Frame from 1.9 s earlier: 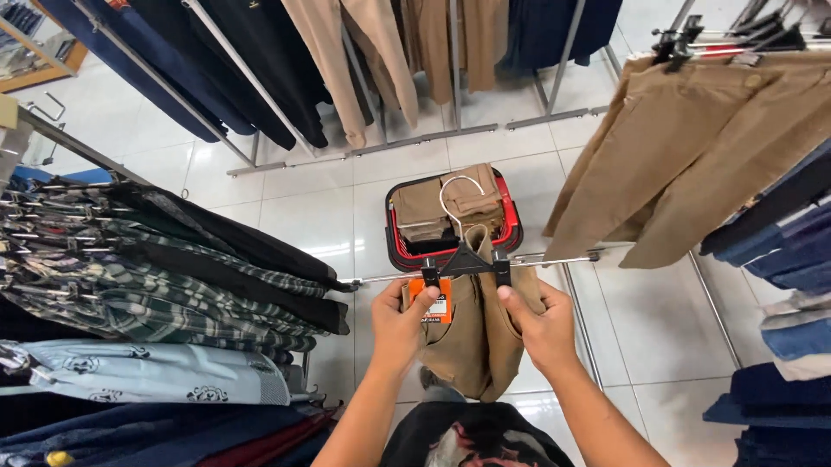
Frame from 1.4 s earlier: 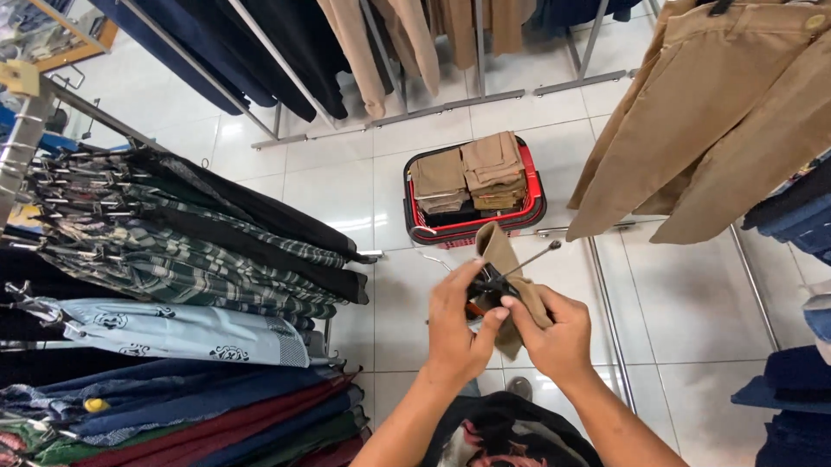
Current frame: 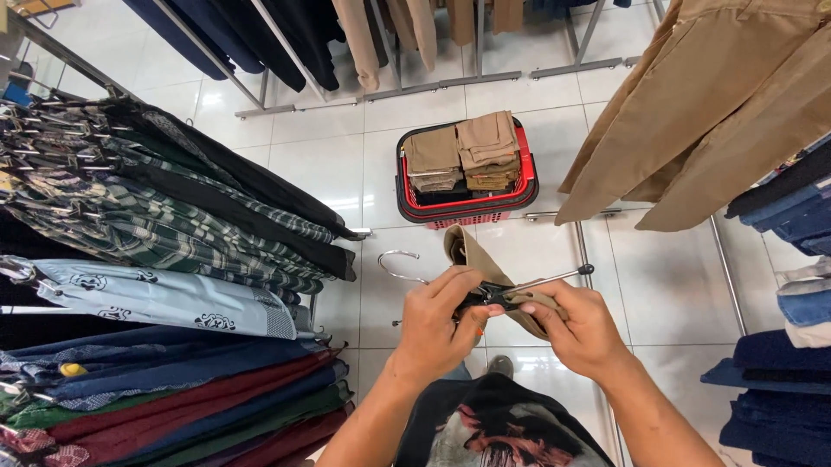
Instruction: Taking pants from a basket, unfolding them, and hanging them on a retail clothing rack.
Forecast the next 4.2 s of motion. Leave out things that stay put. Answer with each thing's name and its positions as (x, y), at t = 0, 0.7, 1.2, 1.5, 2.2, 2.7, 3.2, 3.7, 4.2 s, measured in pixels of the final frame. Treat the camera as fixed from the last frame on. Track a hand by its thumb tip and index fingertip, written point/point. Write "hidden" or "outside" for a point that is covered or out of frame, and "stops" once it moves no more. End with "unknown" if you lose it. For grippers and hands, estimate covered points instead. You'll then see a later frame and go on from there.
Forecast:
khaki cargo pants: (491, 275) (501, 291) (491, 277) (494, 271) (485, 265) (514, 243) (481, 284) (487, 281) (502, 269)
black and metal clip hanger: (483, 293) (491, 278) (486, 255) (490, 256) (453, 256) (487, 272) (506, 272) (532, 258) (552, 237)
left hand: (498, 301)/(487, 281) (488, 300)/(471, 273) (464, 262)/(414, 295) (462, 260)/(418, 288) (422, 259)/(390, 283) (452, 275)/(415, 293) (425, 270)/(411, 260) (428, 280)/(410, 246) (426, 273)/(426, 269)
right hand: (530, 297)/(522, 298) (526, 289)/(531, 278) (549, 277)/(640, 287) (513, 264)/(548, 239) (554, 254)/(579, 233) (489, 284)/(487, 252) (506, 280)/(512, 268) (534, 267)/(543, 261) (553, 248)/(596, 231)

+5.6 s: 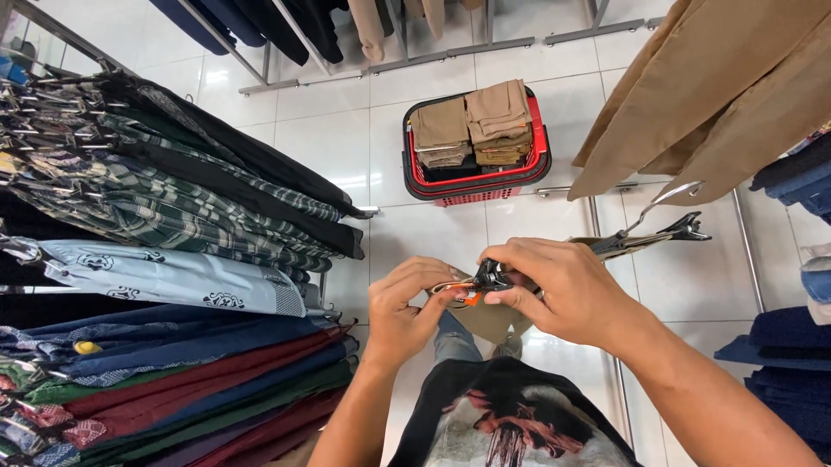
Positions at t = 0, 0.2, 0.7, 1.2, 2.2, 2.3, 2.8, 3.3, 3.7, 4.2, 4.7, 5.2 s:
khaki cargo pants: (500, 315) (507, 302) (573, 233) (590, 240) (495, 263) (493, 249) (521, 279) (508, 276) (508, 279) (509, 281) (504, 279) (506, 245)
black and metal clip hanger: (608, 244) (603, 242) (600, 235) (581, 229) (425, 231) (432, 232) (437, 230) (417, 225) (415, 228) (414, 225) (423, 222) (479, 201)
left hand: (463, 282)/(460, 284) (461, 279)/(464, 272) (466, 284)/(457, 276) (457, 276)/(451, 264) (484, 252)/(466, 205) (482, 237)/(481, 201) (506, 241)/(511, 218) (498, 239)/(499, 215) (496, 241)/(497, 218) (508, 245)/(506, 217) (531, 260)/(520, 209) (383, 230)/(384, 218)
right hand: (487, 291)/(481, 259) (481, 285)/(471, 242) (471, 288)/(466, 255) (469, 292)/(462, 230) (491, 233)/(489, 222) (497, 235)/(495, 222) (539, 236)/(530, 235) (535, 233)/(526, 237) (534, 235)/(523, 234) (532, 232)/(526, 238) (529, 245)/(523, 223) (592, 207)/(591, 192)

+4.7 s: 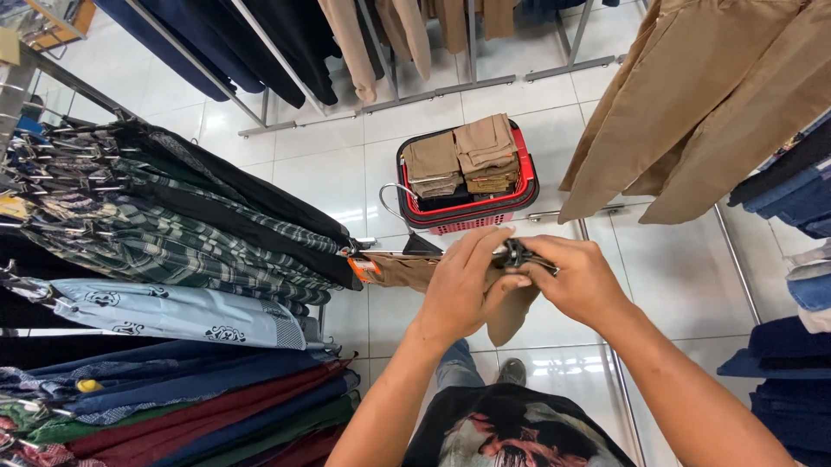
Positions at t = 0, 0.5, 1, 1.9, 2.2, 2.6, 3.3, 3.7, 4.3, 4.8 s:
khaki cargo pants: (500, 296) (501, 265) (483, 272) (537, 263) (557, 250) (561, 243) (485, 272) (491, 221) (508, 215) (553, 178)
black and metal clip hanger: (421, 245) (472, 224) (516, 231) (534, 239) (548, 228) (546, 224) (495, 217) (484, 161) (509, 184) (515, 175)
left hand: (523, 275)/(510, 228) (383, 256)/(384, 244) (403, 256)/(395, 257) (435, 269)/(420, 271) (438, 271)/(424, 270) (441, 272)/(428, 262) (406, 255)/(409, 256) (393, 196)/(396, 192) (433, 199)/(439, 177) (507, 157)/(504, 149)
right hand: (522, 263)/(514, 242) (577, 225)/(575, 211) (591, 238)/(588, 217) (443, 269)/(437, 245) (453, 271)/(446, 245) (459, 276)/(448, 238) (584, 240)/(585, 200) (574, 163)/(569, 147) (591, 187)/(588, 170) (601, 161)/(601, 143)

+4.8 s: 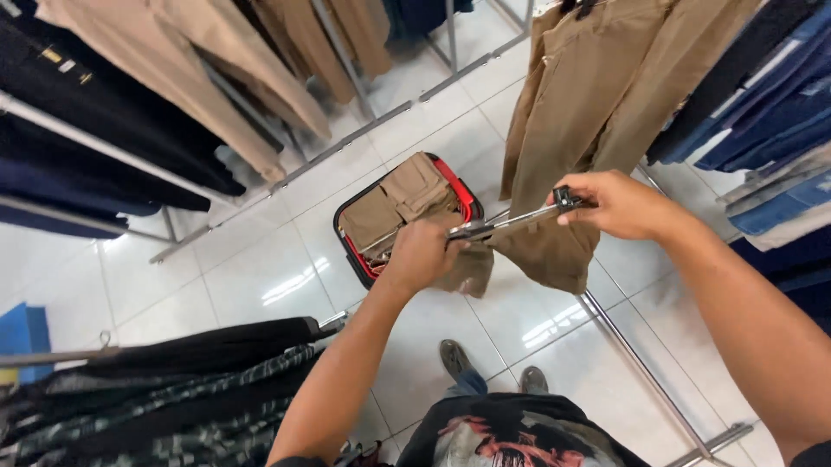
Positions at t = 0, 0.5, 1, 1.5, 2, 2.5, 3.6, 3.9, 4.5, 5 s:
khaki cargo pants: (519, 246) (469, 228) (456, 225) (538, 168) (647, 73) (659, 53) (590, 111) (583, 104) (579, 116) (596, 117)
black and metal clip hanger: (470, 232) (468, 212) (486, 175) (586, 103) outside outside outside stops
left hand: (465, 240)/(457, 231) (456, 227)/(447, 220) (460, 184)/(457, 186) (569, 113)/(546, 110) outside outside (532, 165)/(532, 171) (517, 162)/(520, 170) (511, 175)/(518, 185) (532, 180)/(542, 189)
right hand: (559, 217)/(549, 197) (638, 201)/(628, 168) (676, 193)/(670, 161) outside outside outside (582, 142)/(579, 140) (607, 146)/(598, 144) (598, 157)/(593, 160) (630, 169)/(619, 186)

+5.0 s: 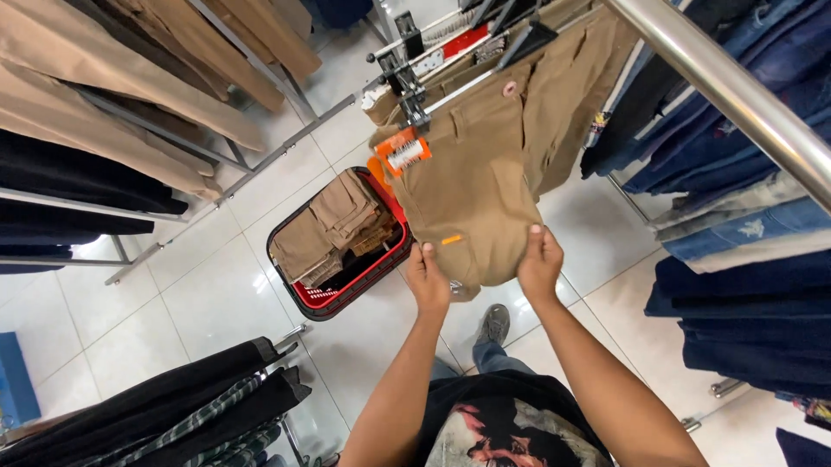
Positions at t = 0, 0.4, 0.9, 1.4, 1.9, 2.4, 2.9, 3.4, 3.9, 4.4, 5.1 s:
khaki cargo pants: (493, 169) (480, 168) (459, 194) (458, 210) (441, 212) (457, 222) (448, 232) (463, 241) (460, 255) (472, 307) (500, 357)
left hand: (424, 244)/(437, 252) (407, 246)/(420, 265) (402, 274)/(403, 261) (384, 302)/(398, 310) (368, 291)/(383, 298) (392, 326)/(404, 337) (375, 329)/(386, 346) (404, 365)/(416, 356) (394, 373)/(404, 390) (413, 402)/(424, 388) outside
right hand: (534, 226)/(522, 244) (511, 230)/(503, 256) (489, 305)/(475, 302) (504, 298)/(503, 321) (509, 307)/(472, 299) (494, 334)/(484, 360) (498, 332)/(485, 351) (459, 409)/(474, 372) (500, 380)/(486, 401) (507, 438)/(493, 436) outside

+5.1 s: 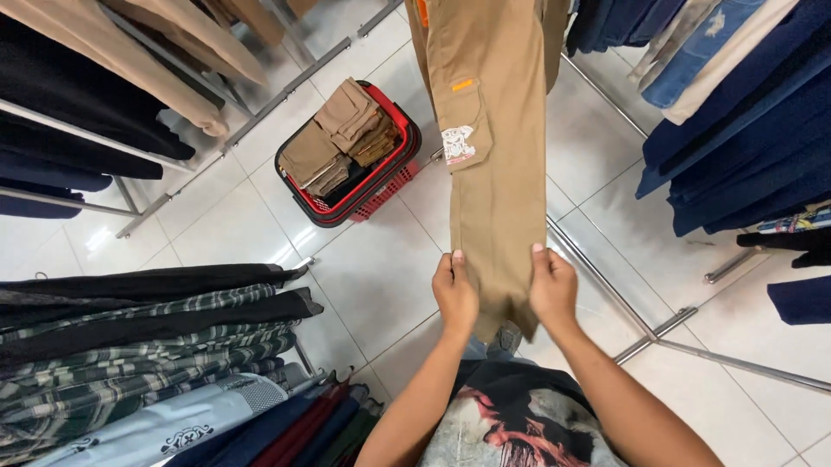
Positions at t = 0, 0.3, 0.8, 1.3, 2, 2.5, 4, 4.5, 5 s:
khaki cargo pants: (496, 117) (495, 117) (502, 117) (511, 127) (500, 120) (488, 101) (545, 49) (572, 27) (547, 10)
left hand: (457, 257)/(467, 275) (449, 246)/(460, 262) (455, 234)/(466, 242) (466, 260)/(477, 271) (458, 248)/(467, 259) (435, 268)/(436, 272) (409, 168)/(400, 161) (526, 50)/(531, 63) (501, 74)/(511, 88)
right hand: (538, 251)/(529, 274) (550, 237)/(537, 252) (526, 262)/(519, 251) (538, 245)/(530, 267) (528, 247)/(516, 250) (515, 277)/(506, 284) (544, 126)/(560, 116) (615, 96)/(605, 119) (617, 88)/(599, 110)

